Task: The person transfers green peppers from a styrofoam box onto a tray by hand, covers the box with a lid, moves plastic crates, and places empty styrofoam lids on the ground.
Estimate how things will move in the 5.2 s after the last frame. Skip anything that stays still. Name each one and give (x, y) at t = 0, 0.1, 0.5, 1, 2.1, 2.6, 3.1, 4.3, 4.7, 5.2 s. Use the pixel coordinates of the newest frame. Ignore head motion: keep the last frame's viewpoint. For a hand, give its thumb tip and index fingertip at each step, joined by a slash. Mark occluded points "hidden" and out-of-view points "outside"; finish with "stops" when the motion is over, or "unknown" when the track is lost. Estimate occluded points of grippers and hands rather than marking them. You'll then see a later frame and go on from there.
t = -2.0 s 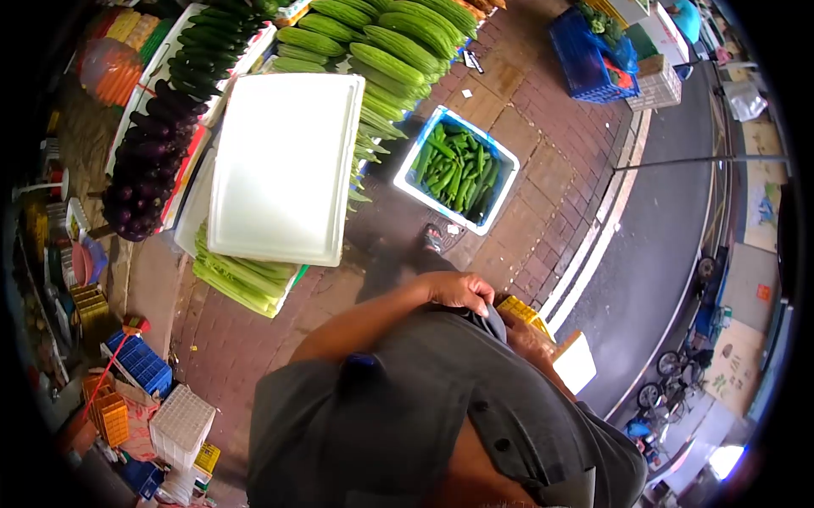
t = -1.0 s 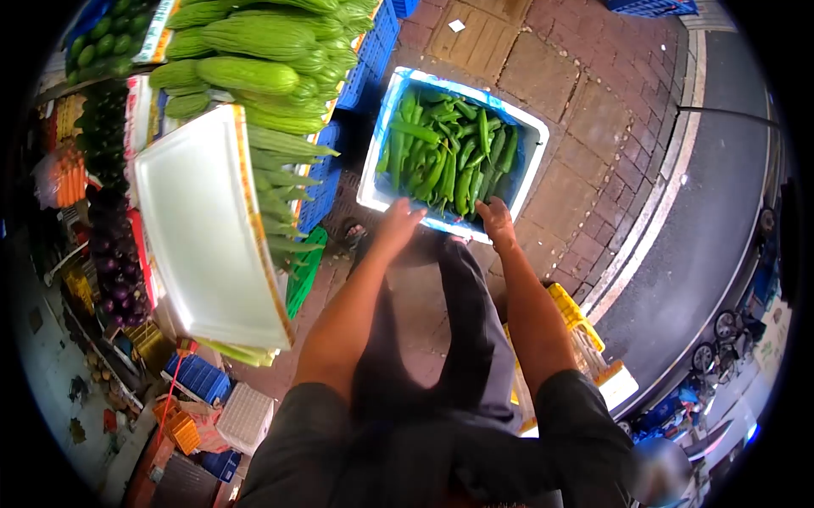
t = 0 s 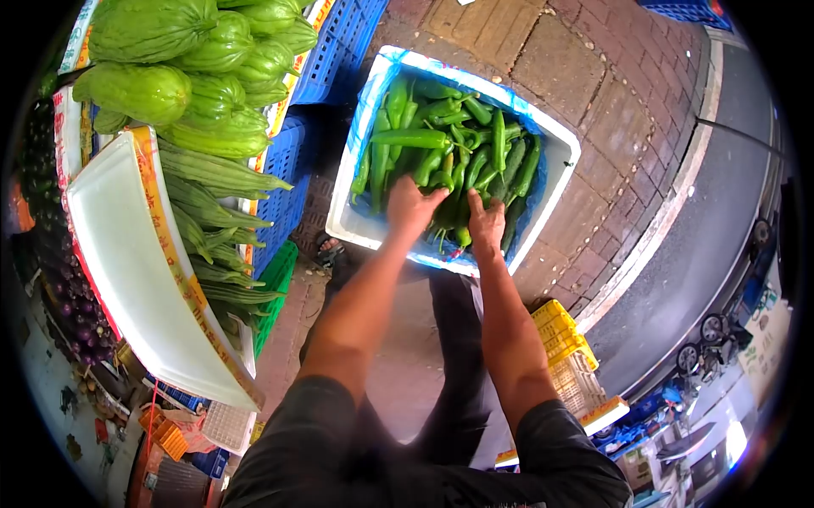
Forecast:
bunch of green peppers: (453, 184) (453, 182) (458, 181) (460, 175) (531, 192) (120, 304) (123, 280) (130, 277) stops
bunch of green peppers: hidden hidden hidden hidden hidden hidden hidden (473, 118) (473, 119) (473, 142)
left hand: (446, 191)/(425, 183) (449, 191)/(427, 181) (450, 185)/(421, 160) (458, 188)/(436, 157) (476, 259)/(455, 183) (90, 374)/(72, 334) (86, 298)/(94, 292) (462, 117)/(430, 78) (456, 132)/(451, 97) (464, 166)/(460, 136)
right hand: (472, 192)/(493, 201) (471, 185)/(488, 199) (478, 172)/(480, 184) (475, 169)/(465, 174) (541, 219)/(521, 202) (99, 326)/(122, 307) (116, 317)/(126, 279) (493, 128)/(516, 143) (490, 120)/(497, 141) (486, 125)/(485, 128)

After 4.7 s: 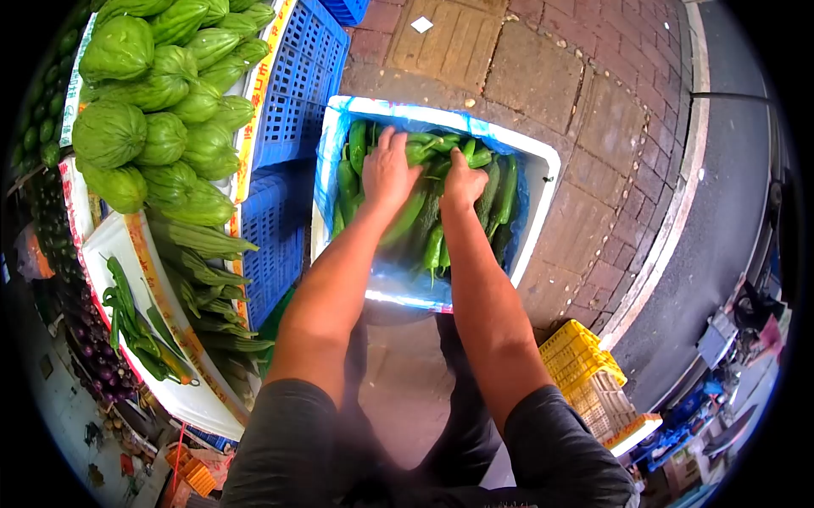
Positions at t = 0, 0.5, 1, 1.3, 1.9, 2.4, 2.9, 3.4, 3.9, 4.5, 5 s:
bunch of green peppers: (435, 152) (438, 177) (426, 198) (431, 207) (442, 199) (449, 196) (443, 203) (448, 209) (440, 263) (354, 377) (159, 387)
left hand: (417, 170)/(403, 135) (429, 204)/(418, 174) (378, 191)/(365, 177) (392, 199)/(376, 198) (425, 215)/(396, 197) (433, 216)/(409, 197) (423, 207)/(423, 199) (433, 225)/(424, 203) (420, 299)/(408, 260) (294, 449)/(278, 366) (154, 424)/(145, 405)
right hand: (455, 149)/(471, 169) (448, 156)/(452, 159) (485, 200)/(486, 193) (465, 228)/(474, 218) (503, 214)/(521, 199) (483, 209)/(505, 193) (446, 233)/(463, 220) (442, 237)/(456, 217) (433, 309)/(451, 276) (345, 436)/(366, 399) (156, 420)/(144, 387)

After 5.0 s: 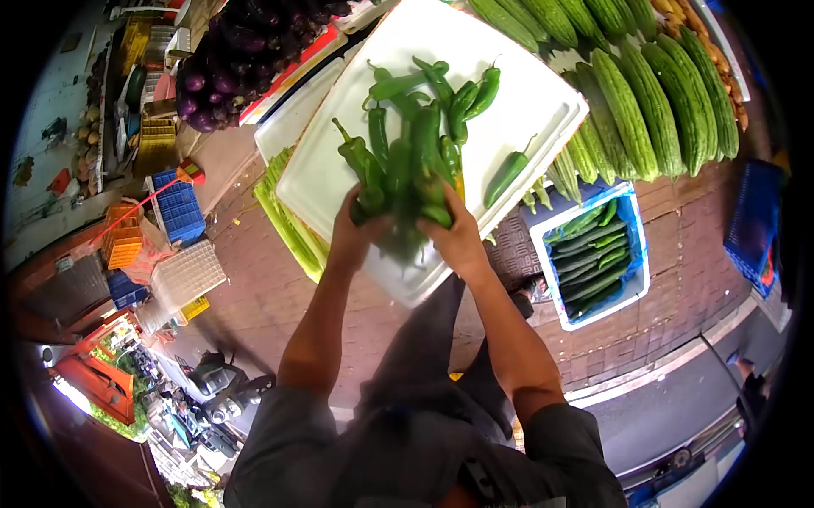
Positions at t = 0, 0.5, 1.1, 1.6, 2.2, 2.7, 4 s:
bunch of green peppers: (580, 225) (580, 225) (580, 225) (591, 214) (590, 216) (595, 216) (598, 221)
left hand: (389, 217)/(374, 184) (340, 199)/(318, 185) (574, 254)/(572, 242) (585, 236)/(581, 218) (584, 234)/(583, 212) (586, 232)/(579, 212) (602, 229)/(598, 230)
right hand: (426, 222)/(442, 183) (503, 248)/(509, 230) (610, 265)/(611, 267) (607, 259)/(612, 262) (602, 239)/(604, 249) (607, 251)/(611, 252) (601, 233)/(603, 232)

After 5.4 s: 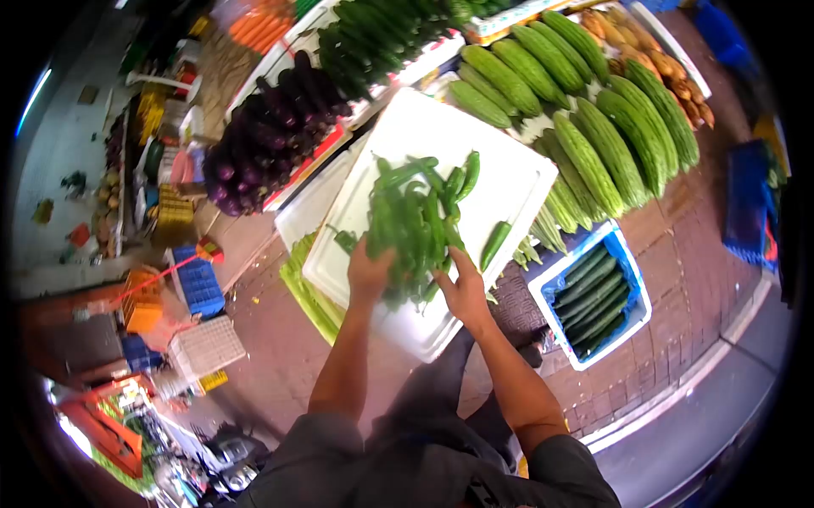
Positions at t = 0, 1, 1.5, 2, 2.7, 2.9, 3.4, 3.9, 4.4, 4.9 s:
styrofoam lid with crossed yellow tape: (624, 439) (624, 439) outside outside (633, 443) (650, 403) (625, 387) (625, 365) (636, 351) (657, 351)
white plastic crate: (551, 482) (551, 482) (551, 482) (543, 493) (531, 507) (533, 493) (528, 491) outside outside (678, 428)
left hand: (387, 251)/(370, 237) (603, 435)/(603, 420) (600, 460)/(603, 447) (587, 492)/(588, 484) (634, 499)/(634, 490) (650, 478)/(650, 465) (634, 466)/(633, 453) (638, 419)/(635, 410) (645, 397)/(641, 386) (674, 410)/(669, 398)
right hand: (437, 274)/(453, 247) (550, 488)/(546, 485) outside outside outside outside outside outside outside (692, 468)/(684, 470)

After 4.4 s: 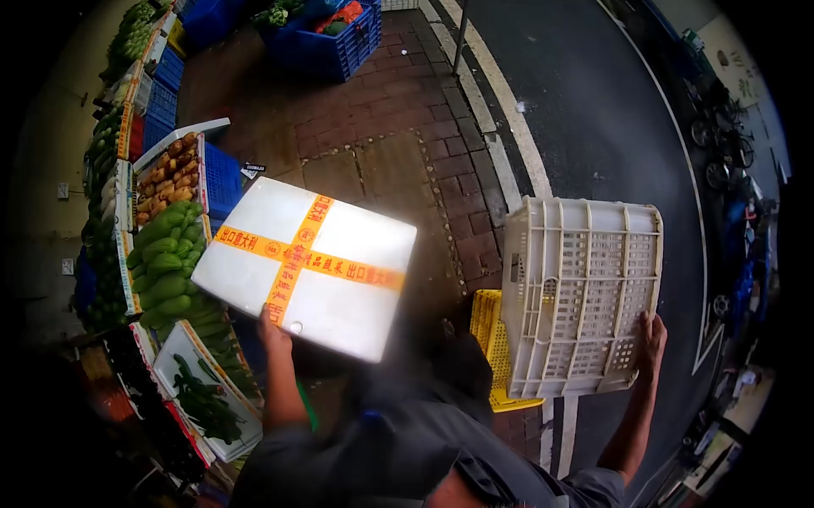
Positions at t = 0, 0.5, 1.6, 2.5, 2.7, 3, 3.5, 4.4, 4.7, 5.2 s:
styrofoam box with blue liner: (287, 294) (287, 294) (287, 294) (287, 294) (287, 294) (287, 294) (287, 294) (290, 281) (292, 279) (301, 252)
styrofoam lid with crossed yellow tape: (309, 265) (296, 232) (360, 207) (327, 171) (303, 159) (277, 150) (223, 174) (218, 188) stops
white plastic crate: (581, 297) (514, 137) (458, 110) stops
left hand: (265, 306)/(271, 302) (267, 276)/(269, 276) (313, 239)/(316, 237) (274, 361)/(281, 362) (282, 361)/(290, 362) (276, 339)/(285, 343) (319, 385)/(329, 384) (261, 312)/(257, 314) (261, 313)/(257, 316) (266, 296)/(262, 302)
right hand: (646, 312)/(639, 317) (553, 106)/(560, 120) (459, 149)/(447, 163) (329, 226)/(301, 209) (301, 193)/(280, 187) (257, 167)/(247, 173) (197, 185)/(183, 188) (329, 260)/(335, 256) (327, 258)/(333, 254) (341, 209)/(352, 207)

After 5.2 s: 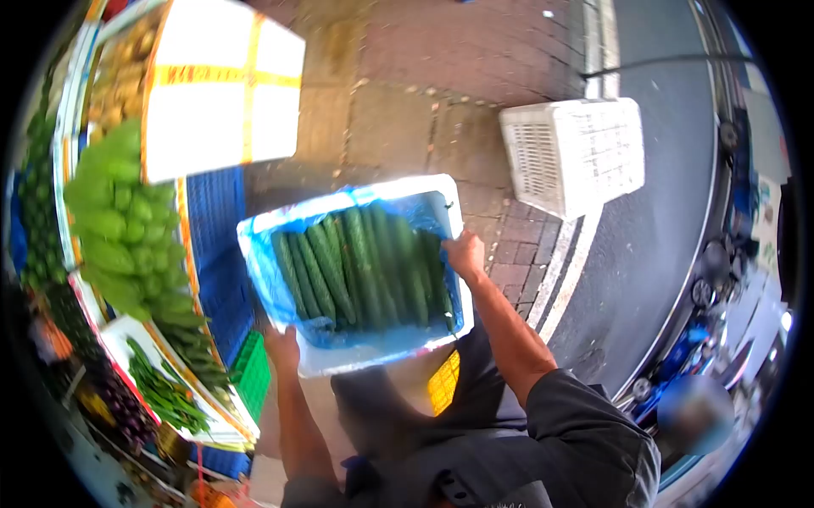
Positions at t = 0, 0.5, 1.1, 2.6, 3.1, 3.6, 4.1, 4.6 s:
styrofoam box with blue liner: (359, 274) (568, 200) (644, 185) (643, 129) (641, 120) (632, 119) stops
yellow plastic crate: (444, 384) (444, 384) (444, 384) (444, 384) (444, 384) (444, 384) (487, 375) (483, 370)
left hand: (291, 326)/(281, 328) (499, 206)/(476, 197) (616, 173)/(602, 172) (655, 122)/(622, 98) (417, 264)/(407, 269) (540, 354)/(544, 352) (497, 370)/(502, 368) (491, 372)/(490, 370)
right hand: (444, 241)/(457, 242) (654, 222)/(653, 220) (699, 201)/(699, 203) (690, 160)/(694, 163) (682, 167)/(685, 162) (627, 94)/(620, 90) (595, 239)/(592, 227) (572, 285)/(570, 271)

